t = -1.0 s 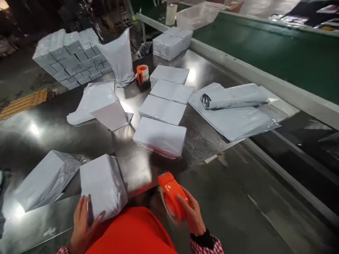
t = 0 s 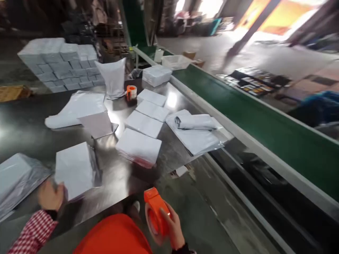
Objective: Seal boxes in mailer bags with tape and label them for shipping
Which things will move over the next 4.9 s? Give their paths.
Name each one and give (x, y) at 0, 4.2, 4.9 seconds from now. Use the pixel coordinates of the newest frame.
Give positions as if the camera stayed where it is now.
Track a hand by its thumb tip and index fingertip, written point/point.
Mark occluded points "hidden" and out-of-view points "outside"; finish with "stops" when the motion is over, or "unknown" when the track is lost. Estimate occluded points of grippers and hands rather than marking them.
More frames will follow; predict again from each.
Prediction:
orange tape dispenser: (156, 214) (48, 218) (5, 213)
box wrapped in gray mailer bag: (19, 182) outside outside
right hand: (162, 209)/(160, 201) (53, 204)/(61, 192) (15, 205)/(27, 191)

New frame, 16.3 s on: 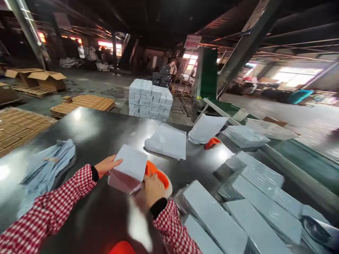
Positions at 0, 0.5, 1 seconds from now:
orange tape dispenser: (158, 179) (128, 202) (108, 220)
box wrapped in gray mailer bag: (128, 169) (94, 184) (79, 183)
left hand: (124, 159)/(123, 160) (90, 171)/(97, 160) (92, 195)/(94, 204)
right hand: (146, 180)/(143, 180) (128, 200)/(133, 184) (109, 235)/(115, 208)

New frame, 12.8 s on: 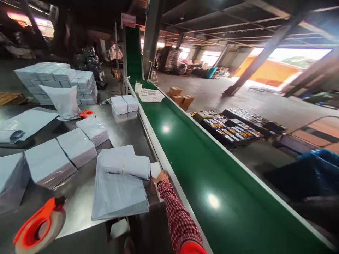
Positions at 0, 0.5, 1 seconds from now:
strip of white shipping labels: (156, 175) (154, 219) outside
right hand: (153, 181)/(162, 173) (151, 222)/(150, 213) outside

